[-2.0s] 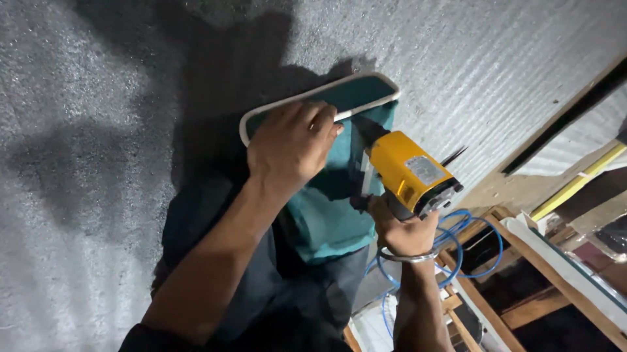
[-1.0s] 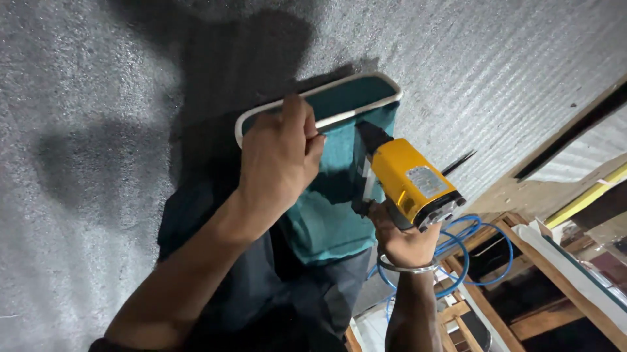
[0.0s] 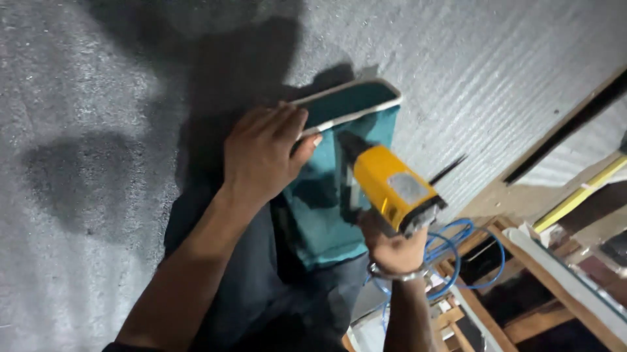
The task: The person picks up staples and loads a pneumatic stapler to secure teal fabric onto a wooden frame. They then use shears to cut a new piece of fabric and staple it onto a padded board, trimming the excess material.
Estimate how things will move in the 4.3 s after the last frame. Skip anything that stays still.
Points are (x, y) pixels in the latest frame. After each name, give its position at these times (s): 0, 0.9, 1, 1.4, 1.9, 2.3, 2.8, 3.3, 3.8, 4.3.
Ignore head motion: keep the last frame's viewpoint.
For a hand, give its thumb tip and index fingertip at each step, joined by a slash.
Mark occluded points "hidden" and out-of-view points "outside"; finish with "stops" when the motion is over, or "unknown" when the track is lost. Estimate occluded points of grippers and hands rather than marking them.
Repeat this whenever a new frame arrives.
teal fabric-covered padded board: (327, 178) (334, 176) (336, 172) (342, 169) (346, 208) (335, 227) (361, 206) (348, 244) (324, 230) (324, 251)
yellow pneumatic stapler: (389, 191) (385, 193) (379, 197) (366, 202) (415, 224) (344, 287) (354, 274) stops
left hand: (320, 129)/(307, 108) (310, 144)/(306, 113) (311, 159)/(308, 118) (306, 147)/(317, 119) (295, 147)/(303, 119) (290, 144)/(300, 124) (236, 184)/(218, 166) (332, 334)/(331, 318) (287, 208)/(283, 174) (296, 182)/(289, 166)
right hand: (367, 208)/(373, 192) (355, 217)/(361, 210) (348, 226)/(352, 224) (338, 223)/(342, 211) (398, 260)/(407, 239) (348, 290)/(361, 291) (455, 217)/(464, 204) (308, 200)/(319, 166) (345, 239)/(372, 220) (334, 177)/(352, 158)

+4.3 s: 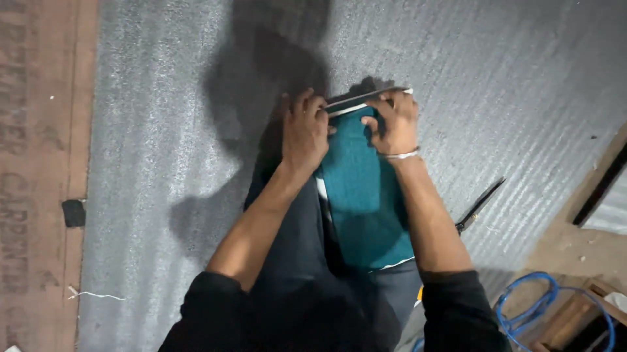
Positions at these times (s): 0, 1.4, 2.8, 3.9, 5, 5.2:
teal fabric-covered padded board: (364, 184) (372, 165) (354, 123) (337, 100) (342, 93) (343, 93)
yellow pneumatic stapler: (419, 295) hidden (375, 131) (378, 113) (375, 116) (372, 114)
left hand: (334, 125)/(328, 113) (324, 118)/(320, 110) (323, 94)/(320, 86) (315, 81)/(311, 69) (330, 81)/(321, 73) (329, 82)/(320, 72)
right hand: (363, 120)/(372, 100) (363, 129)/(386, 103) (368, 174)/(367, 165) (365, 146)/(364, 141) (360, 145)/(360, 135) (357, 141)/(359, 130)

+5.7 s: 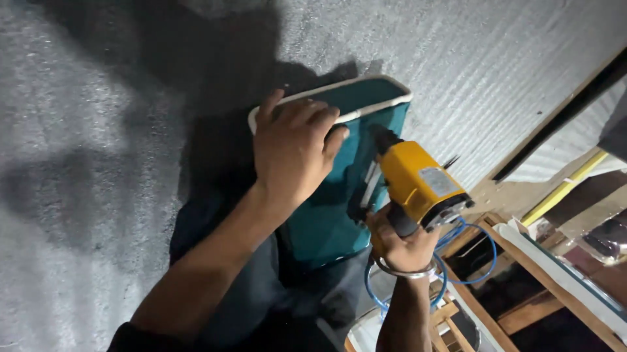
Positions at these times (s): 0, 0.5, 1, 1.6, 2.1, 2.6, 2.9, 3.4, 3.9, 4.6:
teal fabric-covered padded board: (331, 174) (338, 163) (321, 201) (323, 185) (348, 230) (354, 236) (348, 239) (382, 184) (371, 172) (402, 164)
yellow pneumatic stapler: (416, 186) (398, 187) (434, 188) (417, 175) (440, 265) (364, 318) outside stops
left hand: (343, 136)/(333, 116) (348, 122)/(340, 111) (360, 140)/(356, 118) (359, 125)/(363, 123) (318, 209)/(277, 179) (364, 195)/(375, 154) (377, 224)/(392, 223) (404, 165)/(406, 159) (403, 144)/(413, 139) (437, 135)/(471, 90)
right hand: (380, 219)/(385, 211) (368, 210)/(375, 196) (396, 225)/(398, 218) (389, 205)/(390, 192) (419, 278)/(426, 269) (358, 278)/(369, 274) (337, 278)/(361, 259) (379, 230)/(388, 225) (368, 223)/(377, 210) (378, 205)/(389, 188)

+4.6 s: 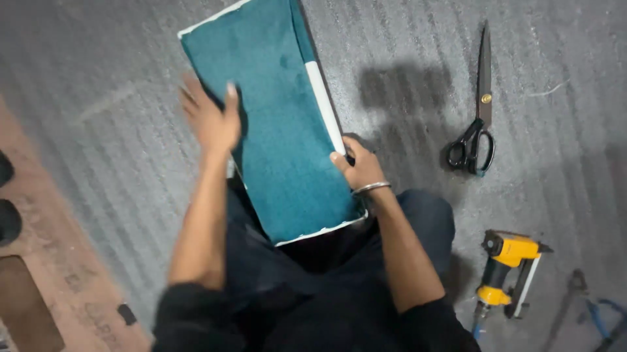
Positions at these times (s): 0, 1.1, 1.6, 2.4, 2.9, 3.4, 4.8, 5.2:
teal fabric-covered padded board: (274, 117) (310, 99) (315, 99) (303, 81) (285, 94) (275, 102) (286, 98) (295, 83)
yellow pneumatic stapler: (506, 269) (506, 269) (506, 269) (506, 269) (508, 204) (399, 144) (395, 46) (397, 15)
left hand: (250, 85)/(204, 61) (360, 124)/(357, 125) (328, 131)/(323, 117) (337, 116)/(351, 90) (339, 117)/(347, 91) (340, 127)/(346, 95) (336, 38)/(346, 6) (352, 55)/(367, 26)
right hand: (333, 154)/(345, 135) (365, 102)/(362, 123) (349, 106)/(353, 111) (343, 107)/(341, 107) (482, 217)/(513, 210) (455, 173)/(448, 160) (388, 82)/(428, 63) (377, 71)/(420, 59)

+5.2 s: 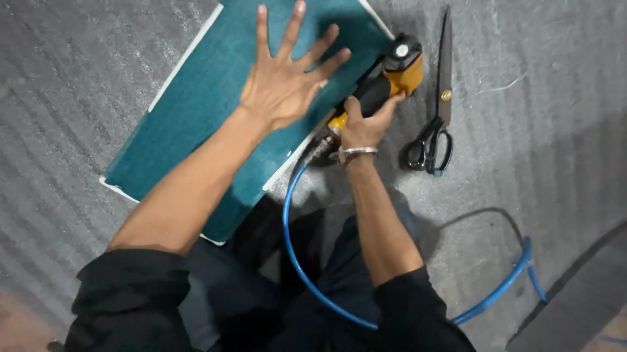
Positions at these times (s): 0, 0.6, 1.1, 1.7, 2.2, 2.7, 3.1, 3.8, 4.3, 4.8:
teal fabric-covered padded board: (247, 106) (237, 98) (225, 104) (221, 107) (229, 101) (228, 99) (227, 95) (243, 98) (236, 96) (264, 86)
yellow pneumatic stapler: (384, 83) (374, 151) (313, 149) (298, 148) (378, 90) (340, 82) (371, 113) (253, 190) (280, 185) (297, 224)
left hand: (323, 82)/(345, 51) (338, 96)/(360, 69) (339, 117)/(364, 71) (335, 124)/(358, 70) (334, 92)/(364, 60) (345, 87)/(367, 76) (315, 127)/(327, 66) (307, 131)/(326, 117) (273, 148)/(292, 114) (295, 160)/(285, 117)
right hand: (350, 97)/(400, 90) (418, 135)/(424, 111) (390, 163)/(383, 148) (383, 161)/(375, 143) (442, 114)/(436, 99) (415, 109)/(409, 99) (436, 124)/(440, 115) (368, 164)/(360, 150) (380, 163)/(381, 150) (392, 194)/(387, 183)

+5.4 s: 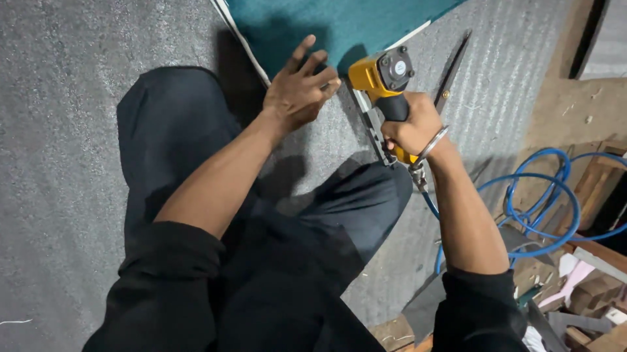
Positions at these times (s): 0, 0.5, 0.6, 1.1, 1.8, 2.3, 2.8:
teal fabric-covered padded board: (328, 20) (317, 20) (317, 18) (326, 21) (333, 22) (344, 22) (370, 12)
yellow pneumatic stapler: (384, 94) (439, 88) (436, 87) (401, 80) (379, 93) (352, 99) (442, 201)
left hand: (329, 87)/(334, 84) (323, 83)/(348, 63) (323, 78)/(353, 56) (341, 82)/(354, 75) (295, 103)/(313, 95) (297, 113)/(311, 104) (272, 8)/outside
right hand: (387, 127)/(380, 114) (426, 125)/(422, 115) (431, 119)/(430, 115) (403, 112)/(397, 100) (382, 129)/(377, 120) (357, 133)/(359, 128) (427, 212)/(441, 192)

